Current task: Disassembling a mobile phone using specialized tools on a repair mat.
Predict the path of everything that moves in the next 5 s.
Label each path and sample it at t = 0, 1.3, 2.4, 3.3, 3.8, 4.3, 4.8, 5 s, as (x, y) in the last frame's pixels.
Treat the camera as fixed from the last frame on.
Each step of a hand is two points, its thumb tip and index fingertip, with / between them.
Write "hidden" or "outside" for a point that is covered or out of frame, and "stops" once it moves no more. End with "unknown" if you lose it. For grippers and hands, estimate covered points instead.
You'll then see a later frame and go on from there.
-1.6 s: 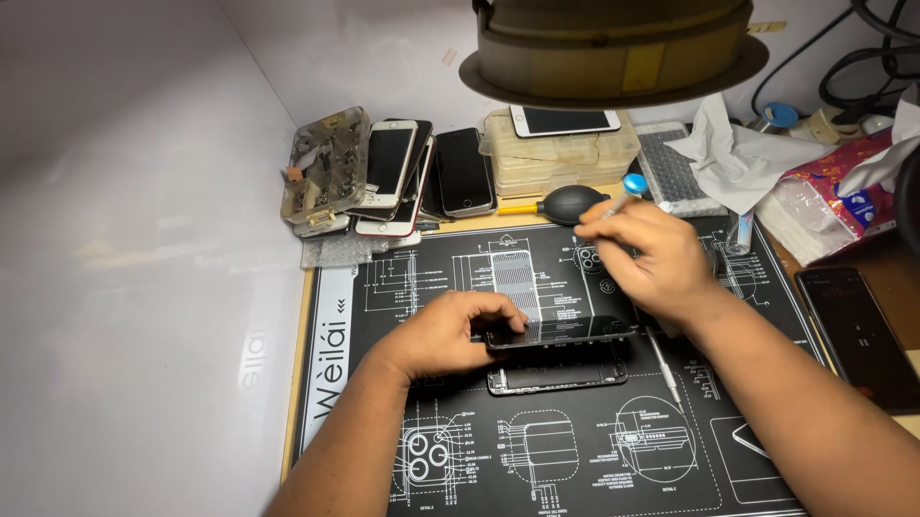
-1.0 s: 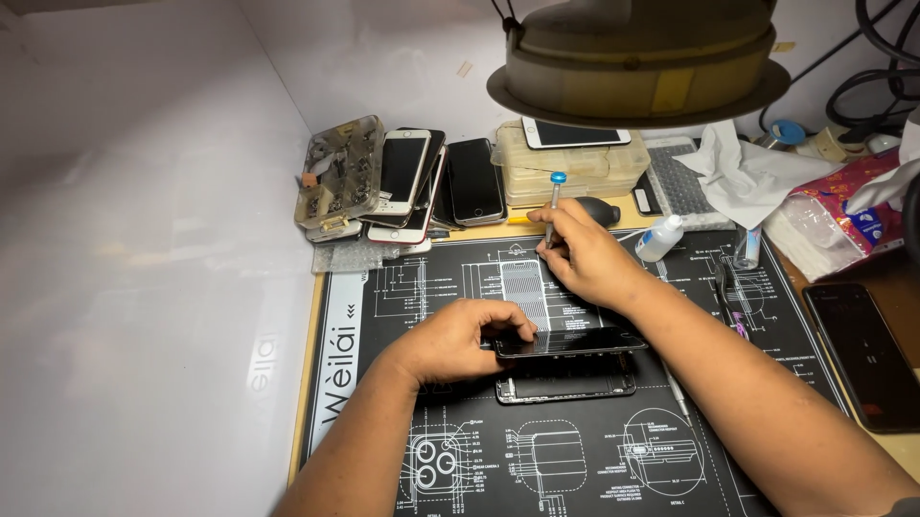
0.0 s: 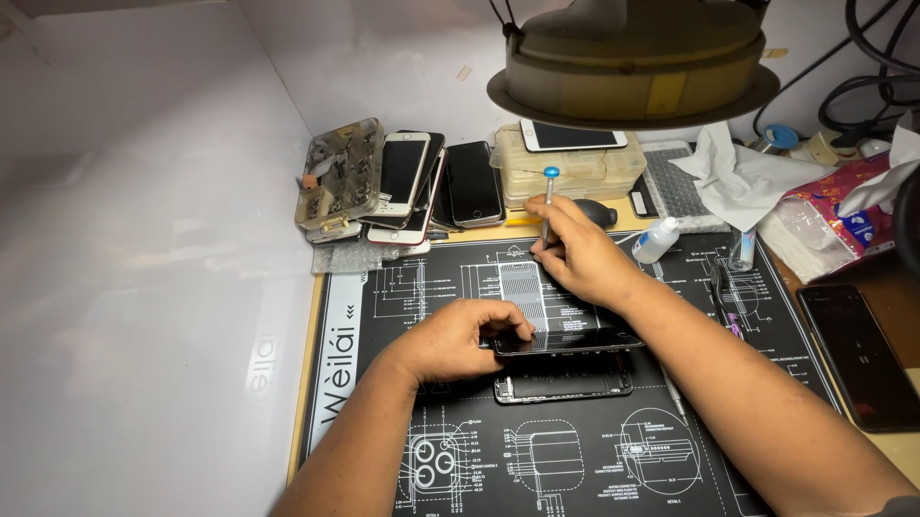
blue-capped precision screwdriver: (548, 207) (578, 317) (568, 326) (570, 330) (631, 232) (548, 201) (555, 197) (589, 196)
phone screen assembly: (568, 342) (554, 308) (555, 307) (558, 307) (560, 322) (566, 336) stops
left hand: (512, 360)/(530, 342) (502, 327)/(519, 289) (505, 328)/(520, 311) (504, 326)/(521, 310) (506, 340)/(526, 326) stops
right hand: (545, 252)/(529, 209) (583, 333)/(593, 272) (577, 330)/(562, 296) (565, 344)/(566, 290) (599, 261)/(587, 254) (544, 248)/(533, 210) (547, 242)/(535, 203) (594, 220)/(564, 201)

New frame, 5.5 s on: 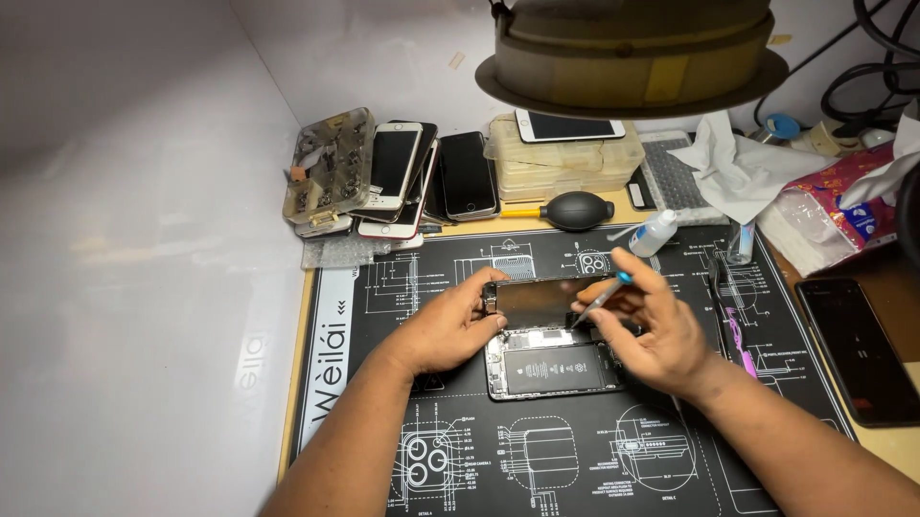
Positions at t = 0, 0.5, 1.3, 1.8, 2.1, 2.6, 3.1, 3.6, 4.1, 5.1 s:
blue-capped precision screwdriver: (597, 302) (587, 305) (580, 315) (579, 313) (581, 311) (581, 311) (615, 293) (553, 198) (547, 199) (589, 375)
phone screen assembly: (549, 302) (548, 303) (548, 303) (548, 304) (548, 303) (548, 302) (549, 307) (560, 334) (558, 328) (554, 312)
left hand: (493, 325)/(506, 293) (493, 326)/(509, 303) (494, 324)/(513, 303) (495, 324)/(513, 303) (496, 323)/(514, 302) (494, 323)/(513, 303) (498, 326)/(521, 308) (494, 350)/(532, 325) (490, 348)/(530, 322) (499, 326)/(527, 313)
right hand: (599, 319)/(618, 252) (589, 320)/(598, 258) (582, 321)/(575, 291) (590, 314)/(573, 282) (592, 315)/(580, 282) (585, 320)/(582, 274) (607, 315)/(659, 251) (546, 239)/(532, 206) (544, 247)/(530, 199) (589, 339)/(569, 330)

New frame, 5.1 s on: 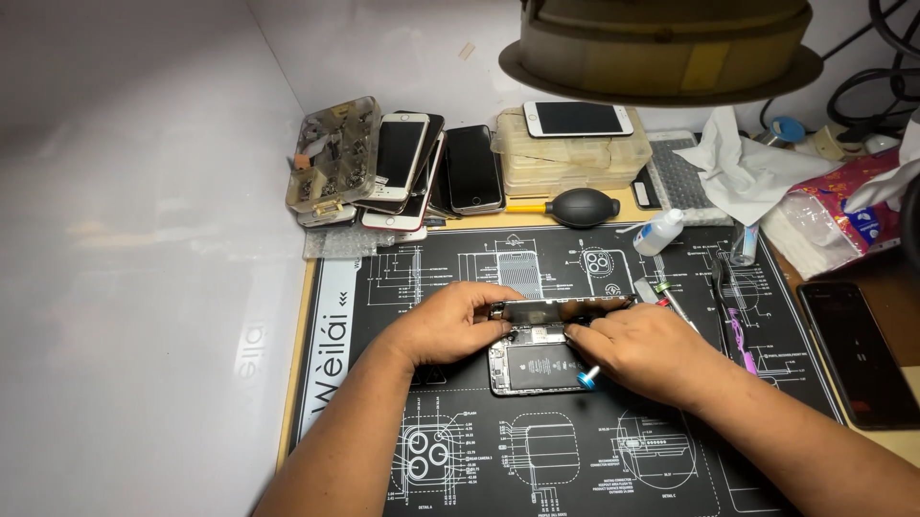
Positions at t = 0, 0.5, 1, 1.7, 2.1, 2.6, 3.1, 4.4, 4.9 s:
blue-capped precision screwdriver: (592, 373) (577, 383) (627, 371) (551, 269) (554, 273) (610, 240) (641, 337) (635, 333) (632, 330)
phone screen assembly: (561, 309) (561, 311) (556, 323) (563, 333) (563, 333) (557, 309) (553, 300) stops
left hand: (505, 322)/(533, 310) (503, 324)/(531, 313) (504, 338)/(537, 320) (497, 348)/(536, 323) (494, 347)/(537, 323) (497, 328)/(527, 314) (501, 320)/(523, 305) stops
right hand: (593, 337)/(573, 328) (586, 345)/(575, 338) (606, 326)/(603, 301) (560, 241)/(563, 245) (559, 247)/(565, 250) (590, 220)/(587, 215) (615, 341)/(581, 342) (617, 337)/(581, 337) (615, 334)/(574, 333)

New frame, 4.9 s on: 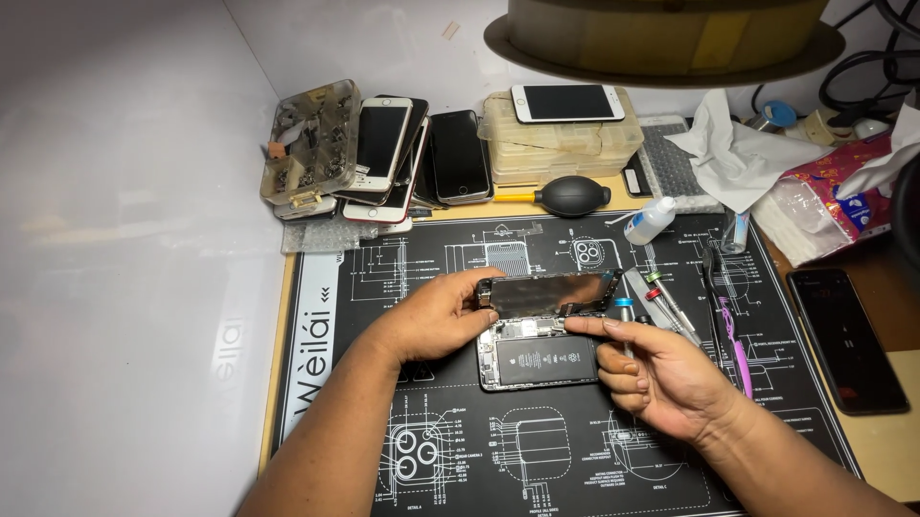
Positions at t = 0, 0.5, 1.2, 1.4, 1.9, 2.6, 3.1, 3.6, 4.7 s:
blue-capped precision screwdriver: (627, 322) (628, 319) (509, 339) (509, 341) (489, 354) (485, 364) (607, 321) (586, 323) (562, 374)
phone screen assembly: (548, 294) (548, 292) (543, 292) (545, 292) (548, 292) (550, 289) (513, 253) (436, 285) (442, 291)
opened phone body with battery: (546, 355) (546, 355) (546, 355) (546, 355) (546, 355) (546, 355) (546, 355) (553, 354) (552, 402)
left hand: (495, 315)/(514, 304) (495, 315)/(514, 298) (495, 305)/(507, 305) (497, 307)/(514, 306) (496, 308)/(518, 302) (496, 307)/(525, 286) (456, 249)/(483, 237) (423, 212)/(436, 225) (432, 242)/(414, 226)
right hand: (609, 327)/(568, 325) (606, 326)/(588, 334) (503, 344)/(521, 354) (501, 338)/(519, 352) (501, 351)/(511, 345) (497, 364)/(510, 350) (575, 318)/(614, 331) (578, 380)/(574, 315) (586, 452)/(563, 370)

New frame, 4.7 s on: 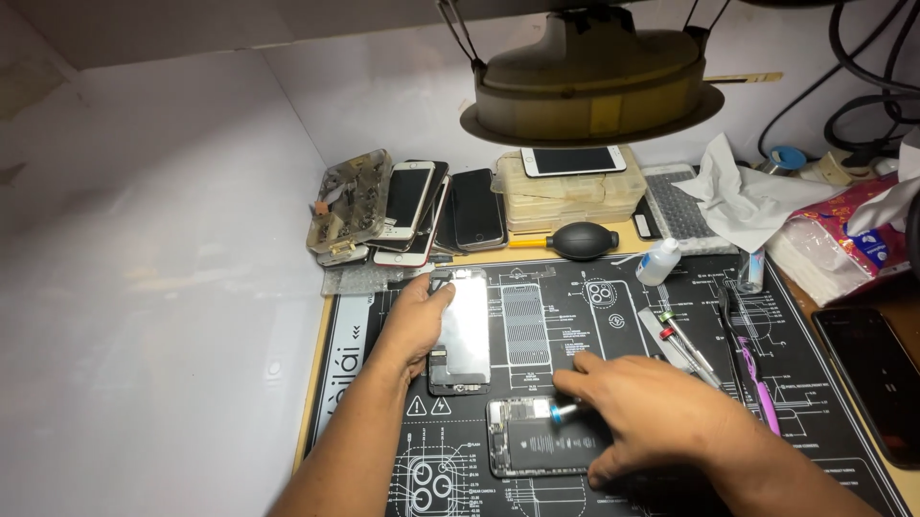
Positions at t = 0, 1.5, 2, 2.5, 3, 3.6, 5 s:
blue-capped precision screwdriver: (571, 409) (560, 467) (573, 432) (573, 379) (580, 388) (583, 388) (594, 380)
phone screen assembly: (460, 330) (455, 338) (450, 355) (429, 349) (447, 345) (451, 337) (451, 337)
opened phone body with battery: (559, 437) (543, 476) (561, 442) (561, 405) (568, 402) (572, 398) (576, 397)
left hand: (449, 285)/(436, 272) (461, 310)/(446, 270) (451, 322)/(428, 283) (439, 320)/(423, 275) (443, 315)/(417, 278) (478, 335)/(438, 274) (456, 325)/(422, 280)
right hand: (596, 490)/(573, 406) outside/(580, 463) (595, 476)/(585, 420) (606, 435)/(575, 361) (606, 436)/(577, 364) (607, 436)/(578, 361) (607, 435)/(599, 368)

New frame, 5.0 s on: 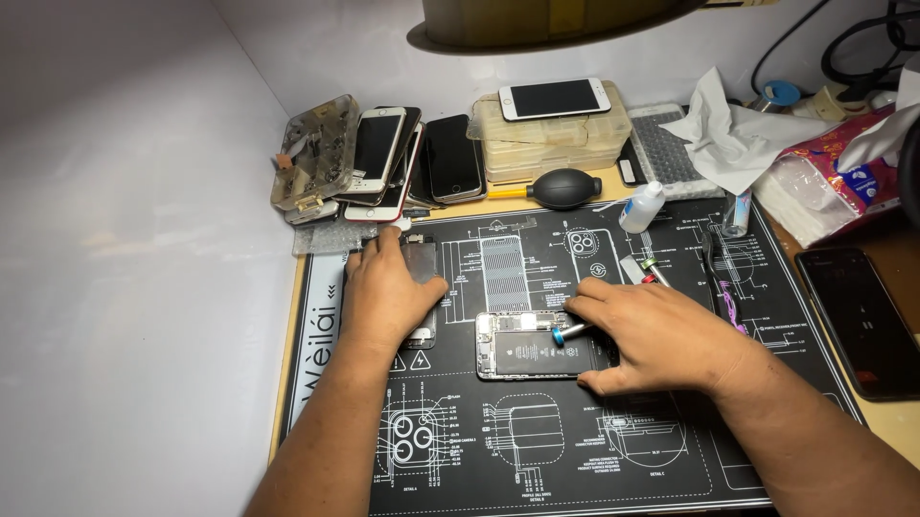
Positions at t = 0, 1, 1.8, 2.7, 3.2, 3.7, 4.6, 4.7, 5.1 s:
blue-capped precision screwdriver: (574, 330) (572, 375) (621, 248) (597, 290) stops
opened phone body with battery: (546, 346) (542, 384) (551, 377) (547, 380) (541, 382) stops
left hand: (434, 281)/(397, 236) (443, 275)/(381, 233) (525, 435)/(511, 337) (524, 389)/(519, 341) stops
right hand: (586, 384)/(579, 319) (588, 418)/(581, 359) (631, 261)/(614, 243) (599, 302)/(602, 288) (559, 369)/(566, 362) (548, 364)/(560, 372) (565, 370)/(556, 360) (563, 373)/(552, 365) (555, 374)/(544, 366)

